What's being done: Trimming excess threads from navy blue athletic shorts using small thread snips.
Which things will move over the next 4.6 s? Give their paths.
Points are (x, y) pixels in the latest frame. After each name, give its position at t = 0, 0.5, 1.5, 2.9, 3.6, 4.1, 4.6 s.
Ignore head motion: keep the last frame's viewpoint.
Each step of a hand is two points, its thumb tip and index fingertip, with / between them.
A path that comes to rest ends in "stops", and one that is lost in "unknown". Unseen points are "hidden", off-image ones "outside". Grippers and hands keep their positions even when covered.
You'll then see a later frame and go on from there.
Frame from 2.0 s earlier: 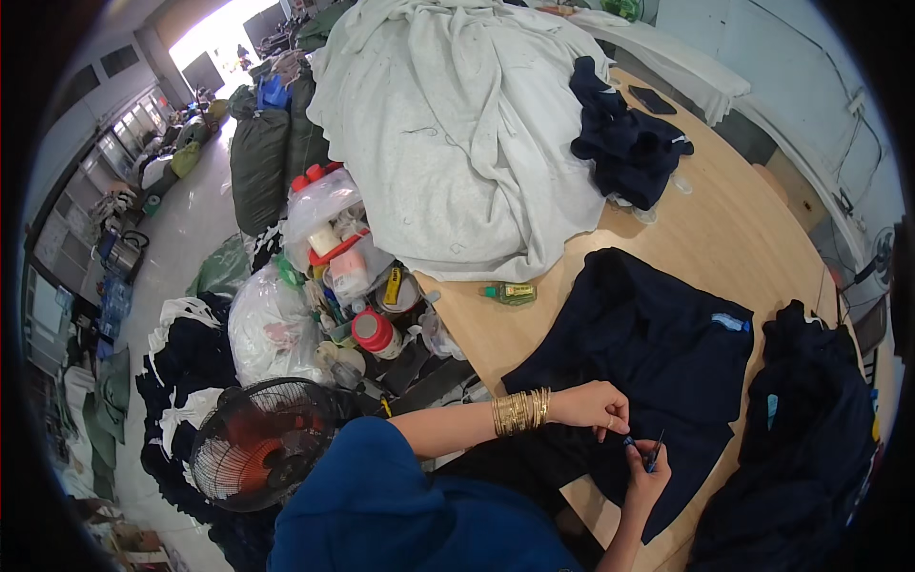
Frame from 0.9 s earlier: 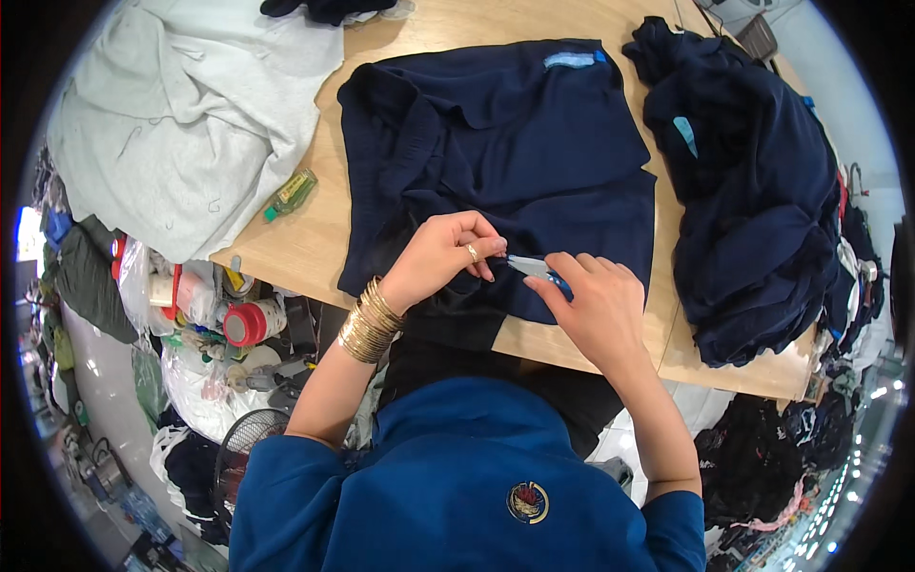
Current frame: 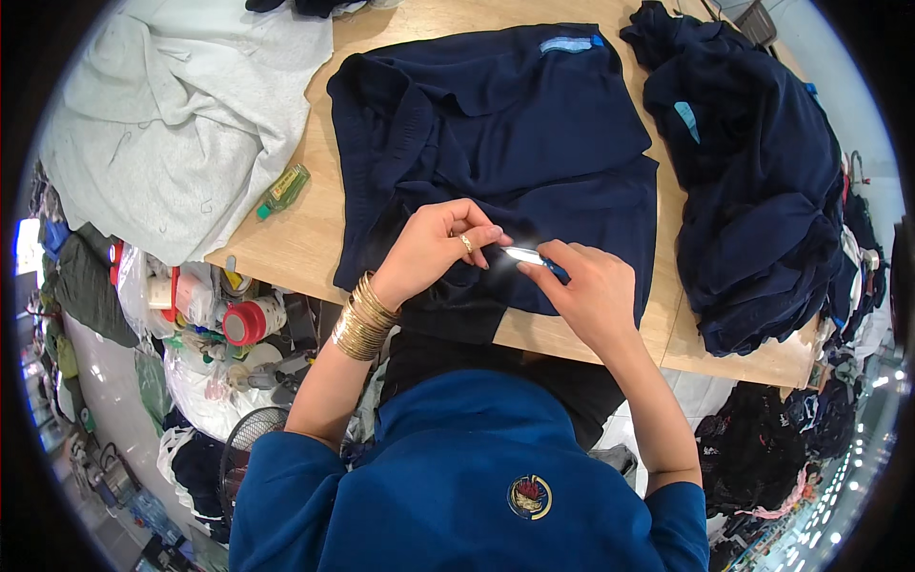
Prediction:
navy blue athletic shorts: (493, 163) (494, 166) (498, 169) (520, 224) (521, 226) (532, 220) (552, 223)
blue-handled thread snips: (535, 260) (544, 253) (586, 170) (613, 263) (622, 274) (653, 277) (637, 269)
left hand: (495, 231)/(491, 240) (438, 190)/(438, 199) (399, 139)/(386, 112) (343, 85)/(336, 70) (476, 151)/(485, 130) (647, 221)/(650, 206) (651, 182)/(647, 185)
right hand: (528, 266)/(548, 259) (535, 261)/(556, 250) (595, 179)/(595, 163) (613, 266)/(619, 247) (625, 271)/(627, 248) (638, 268)/(635, 259) (629, 267)/(623, 263)

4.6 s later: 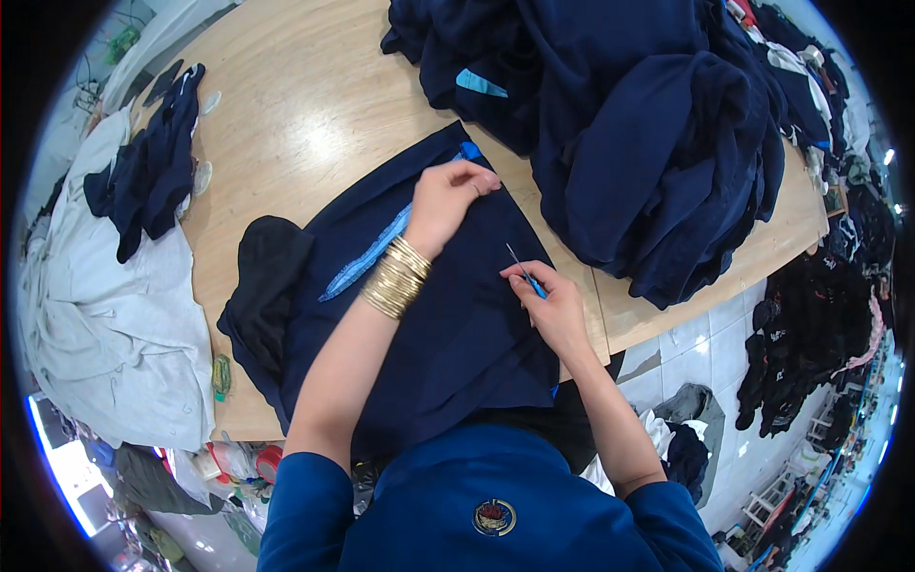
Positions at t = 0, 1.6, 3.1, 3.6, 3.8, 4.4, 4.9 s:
navy blue athletic shorts: (407, 293) (406, 295) (390, 307) (377, 323) stops
blue-handled thread snips: (528, 275) (515, 215) (477, 319) (501, 272) (501, 270) (505, 298) (485, 305)
left hand: (489, 177)/(491, 180) (490, 175)/(488, 175) (416, 226)/(434, 228) (441, 269)/(418, 213) (450, 283)/(439, 234) (440, 302)/(439, 294) (448, 317)/(444, 311)
right hand: (515, 279)/(511, 276) (512, 225)/(529, 224) (479, 311)/(465, 298) (474, 270)/(475, 261) (479, 273)/(482, 259) (489, 310)/(507, 288) (476, 316)/(495, 301)

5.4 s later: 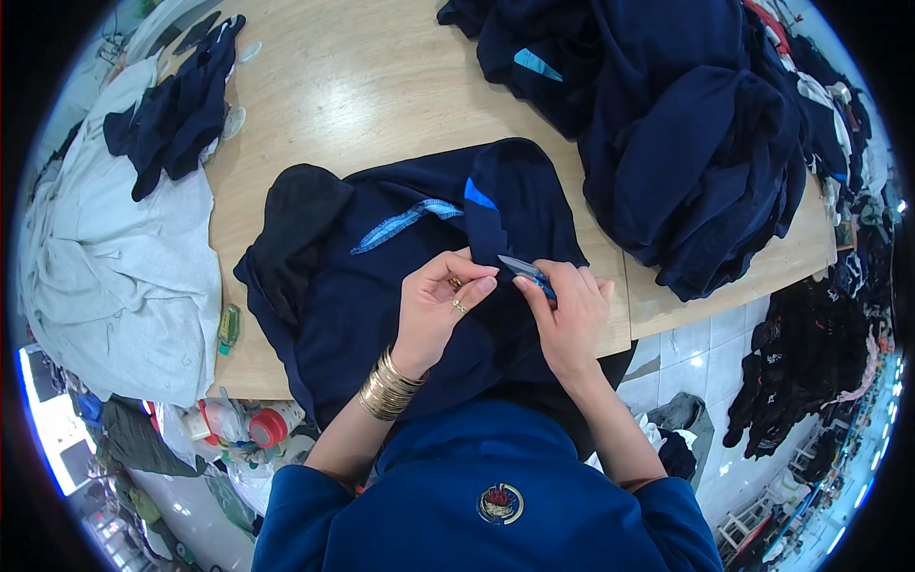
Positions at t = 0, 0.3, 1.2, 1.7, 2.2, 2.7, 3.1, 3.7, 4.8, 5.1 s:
navy blue athletic shorts: (417, 280) (418, 281) (423, 278) (421, 279) (418, 293) (401, 298) stops
blue-handled thread snips: (528, 275) (524, 275) (543, 189) (569, 202) (525, 283) (482, 275) (541, 244) (519, 335) (577, 279) (527, 275)
left hand: (493, 282)/(492, 268) (494, 287)/(493, 273) (568, 420)/(560, 406) (495, 226)/(493, 217) (401, 287)/(407, 277) (435, 340)/(445, 314) (430, 322)/(447, 299) (397, 304)/(412, 304) (411, 296)/(442, 319) (419, 297)/(450, 323)
right hand: (517, 281)/(536, 271) (514, 283)/(534, 271) (532, 196)/(549, 198) (529, 211)/(534, 214) (491, 297)/(489, 291) (487, 279)/(479, 261) (512, 255)/(514, 255) (515, 337)/(524, 322) (543, 280)/(541, 279) (498, 278)/(498, 270)

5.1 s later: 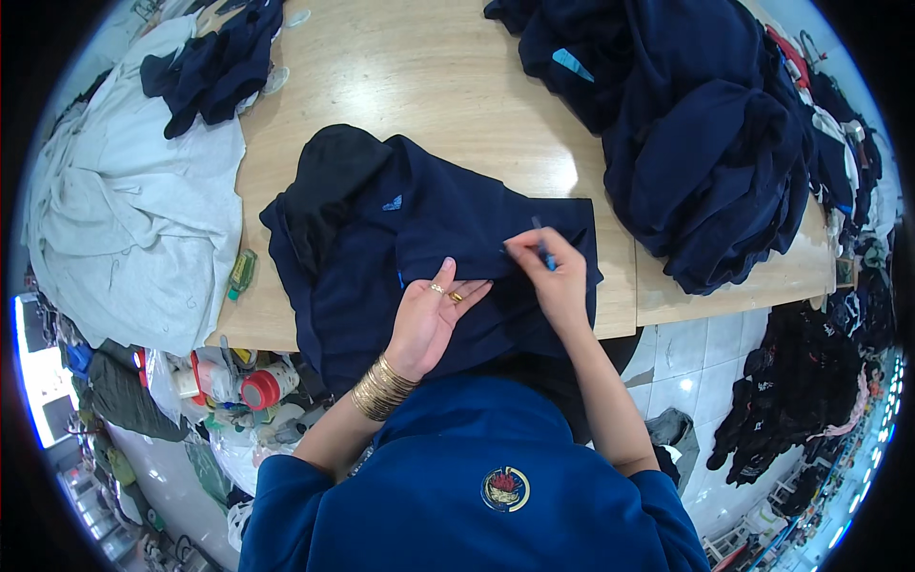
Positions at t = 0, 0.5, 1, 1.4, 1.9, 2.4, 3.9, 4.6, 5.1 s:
navy blue athletic shorts: (426, 259) (424, 261) (416, 259) (415, 259) (414, 259) (416, 263) (411, 262) stops
blue-handled thread snips: (545, 247) (565, 246) (547, 288) (501, 303) (531, 280) (510, 278) (510, 281) (519, 269) (486, 281)
left hand: (442, 256)/(468, 284) (437, 255)/(461, 287) (438, 261)/(455, 291) (456, 266)/(478, 287) (458, 270)/(480, 277) (463, 276)/(483, 270) (429, 271)/(463, 274) (431, 274)/(459, 267) (442, 289)/(447, 279)
right hand: (517, 247)/(517, 240) (531, 242)/(530, 242) (529, 286)/(533, 257) (501, 282)/(492, 267) (514, 291)/(534, 275) (495, 285)/(519, 276) (497, 294)/(521, 269) (491, 280)/(516, 253) (476, 294)/(505, 274)

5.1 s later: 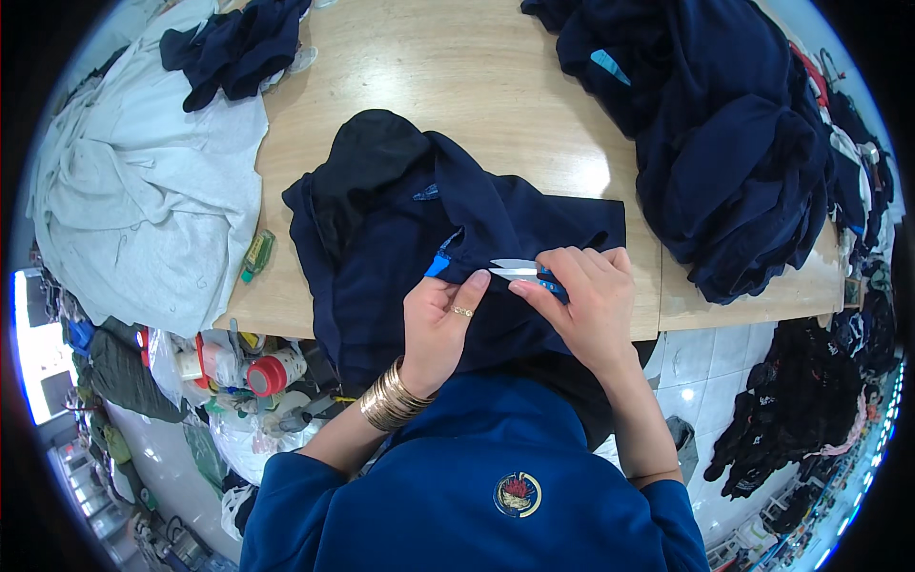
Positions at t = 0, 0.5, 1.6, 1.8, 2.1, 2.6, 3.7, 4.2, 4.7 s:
blue-handled thread snips: (526, 275) (536, 270) (553, 284) (547, 289) (562, 287) (552, 289) stops
left hand: (480, 280)/(485, 270) (483, 281)/(490, 270) (495, 286)/(506, 280) (495, 287)/(506, 280) (486, 281)/(503, 272) (493, 283)/(508, 277) (495, 289)/(501, 289) (497, 289)/(504, 286) (491, 281)/(512, 281)
right hand: (515, 287)/(545, 269) (517, 287)/(544, 264) (536, 296)/(567, 274) (532, 302)/(564, 278) (543, 302)/(575, 279) (535, 300)/(568, 283) stops

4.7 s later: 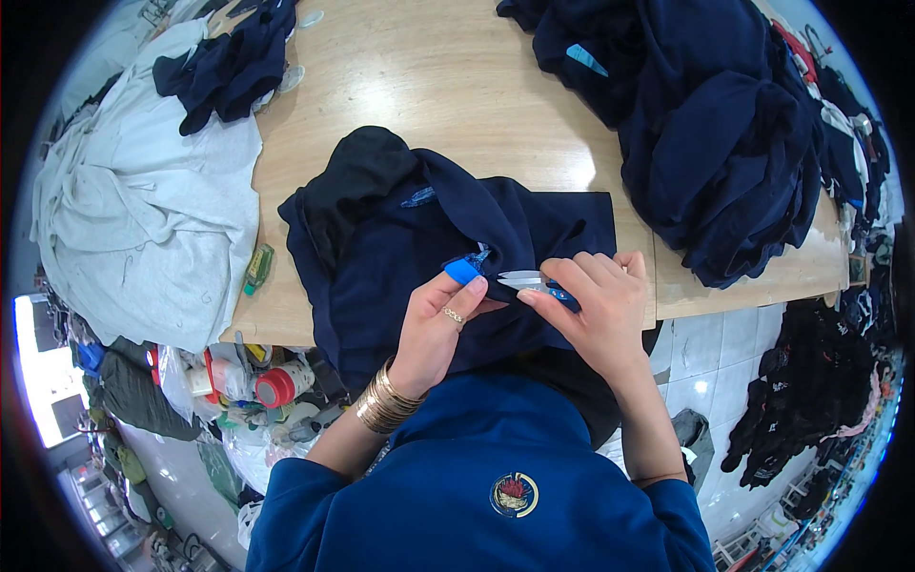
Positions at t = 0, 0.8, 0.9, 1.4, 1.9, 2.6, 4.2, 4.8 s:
navy blue athletic shorts: (436, 259) (433, 261) (434, 261) (435, 261) (435, 261) (439, 260) (448, 252) (418, 253)
blue-handled thread snips: (536, 286) (530, 283) (527, 283) (555, 304) (561, 285) (553, 306) (534, 184) (546, 198)
left hand: (474, 279)/(495, 277) (474, 279)/(497, 276) (474, 280)/(498, 276) (491, 297)/(504, 293) (469, 277)/(494, 273) (482, 283)/(499, 272) (351, 224)/(345, 202) (290, 185)/(286, 190)
right hand: (521, 295)/(552, 279) (517, 294)/(549, 276) (516, 293)/(548, 276) (533, 284)/(533, 274) (540, 298)/(562, 265) (540, 292)/(536, 263) (535, 197)/(527, 163) (551, 195)/(543, 181)

